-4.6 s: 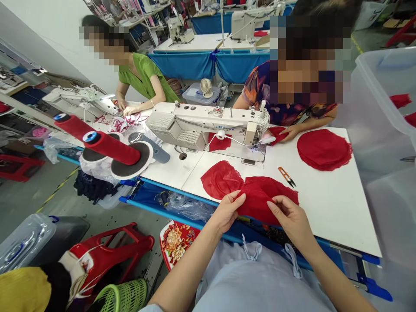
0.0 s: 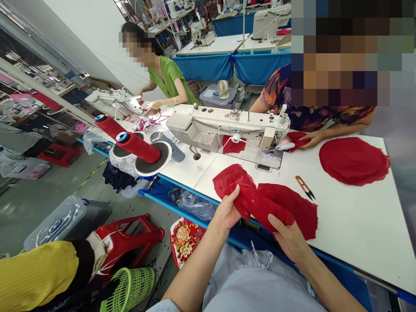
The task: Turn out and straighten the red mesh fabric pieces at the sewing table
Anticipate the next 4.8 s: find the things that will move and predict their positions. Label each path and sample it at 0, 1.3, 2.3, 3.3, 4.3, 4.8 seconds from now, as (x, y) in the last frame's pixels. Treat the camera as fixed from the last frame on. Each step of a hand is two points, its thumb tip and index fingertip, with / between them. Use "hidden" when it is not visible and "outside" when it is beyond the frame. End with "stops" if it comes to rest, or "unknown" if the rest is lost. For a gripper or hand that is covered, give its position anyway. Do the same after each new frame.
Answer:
red mesh fabric piece: (260, 206) (260, 208) (251, 210) stops
left hand: (240, 186)/(244, 184) (250, 192)/(253, 192) (243, 189)/(245, 189) (236, 190)/(242, 190) stops
right hand: (268, 214)/(264, 202) (278, 198)/(267, 208) (255, 219)/(268, 234) (266, 206)/(261, 206) stops

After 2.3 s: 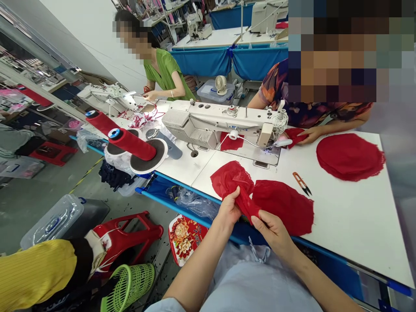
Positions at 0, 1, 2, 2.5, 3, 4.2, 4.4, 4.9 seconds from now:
red mesh fabric piece: (248, 206) (246, 204) (248, 205) (248, 204) (259, 203) (257, 212) (255, 216) (264, 205)
left hand: (241, 186)/(243, 185) (234, 187)/(240, 187) (235, 188)/(241, 189) (235, 189)/(240, 189) (240, 189)/(242, 187) (247, 189)/(251, 192) (251, 190)/(251, 195) (274, 216)/(280, 211)
right hand: (253, 216)/(265, 229) (264, 202)/(259, 202) (262, 200)/(260, 204) (263, 200)/(259, 202) (279, 200)/(281, 198) (269, 221)/(276, 237) (261, 228)/(265, 244) (276, 226)/(270, 213)

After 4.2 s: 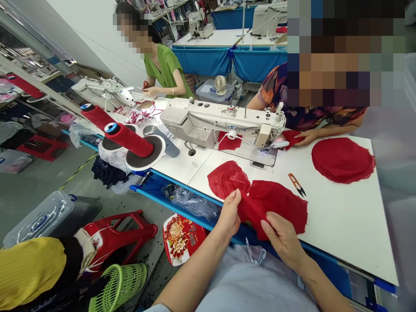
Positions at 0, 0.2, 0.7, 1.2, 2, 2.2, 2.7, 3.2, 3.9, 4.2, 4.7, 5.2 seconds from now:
red mesh fabric piece: (254, 211) (251, 216) (261, 204) (299, 238) (281, 208) (281, 208) (288, 202) stops
red mesh fabric piece: (228, 179) (228, 179) (228, 179) (228, 179) (228, 179) (230, 177) (247, 207) (256, 202) (258, 196) (255, 194) (251, 203) (253, 207)
left hand: (244, 189)/(247, 192) (248, 190)/(248, 196) (270, 215)/(275, 211) (275, 238)/(272, 227) (243, 195)/(243, 187) (238, 191)/(239, 191) (233, 176)/(238, 177) (234, 182)/(241, 183) (247, 185)/(248, 184) (243, 180)/(244, 182) (233, 182)/(235, 186) (244, 194)/(249, 196)
right hand: (264, 221)/(271, 236) (257, 228)/(260, 243) (272, 226)/(266, 213) (317, 234)/(303, 227) (302, 213)/(306, 202) (302, 211)/(307, 200) (263, 202)/(251, 199) (274, 201)/(266, 198) (263, 199)/(260, 191) (260, 198)/(258, 194) (257, 201)/(257, 201) (257, 197)/(252, 197)

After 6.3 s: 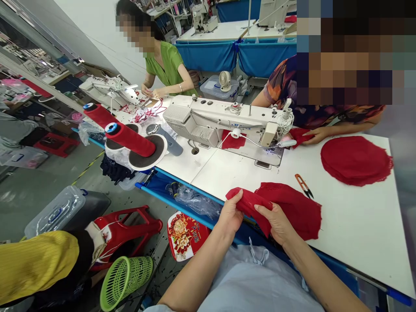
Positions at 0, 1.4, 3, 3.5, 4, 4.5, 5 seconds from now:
red mesh fabric piece: (250, 206) (243, 204) hidden hidden (217, 234) (234, 219) (243, 213)
left hand: (243, 190)/(242, 193) (232, 189)/(234, 189) unknown

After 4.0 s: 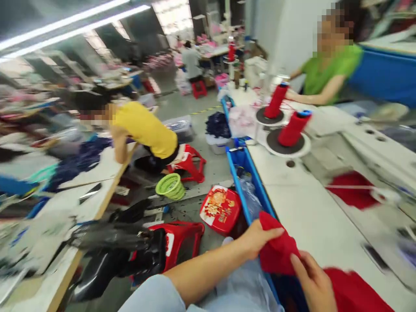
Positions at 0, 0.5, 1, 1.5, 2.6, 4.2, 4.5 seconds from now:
red mesh fabric piece: (278, 247) (306, 260) (326, 270) (323, 266) (322, 222) stops
left hand: (286, 229)/(281, 230) (319, 232)/(313, 238) (355, 265)/(350, 280) (336, 242)/(343, 258) (309, 199)/(302, 190) (380, 294)/(367, 285) (381, 290)/outside
right hand: (293, 259)/(292, 266) (327, 281)/(325, 292) (352, 277)/(341, 274) (366, 289)/(354, 281) outside unknown

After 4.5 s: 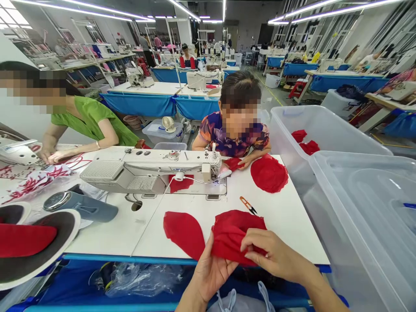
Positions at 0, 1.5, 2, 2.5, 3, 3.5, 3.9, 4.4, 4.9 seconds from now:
red mesh fabric piece: (233, 242) hidden (231, 251) (222, 255) (224, 247) (218, 246) (217, 244) stops

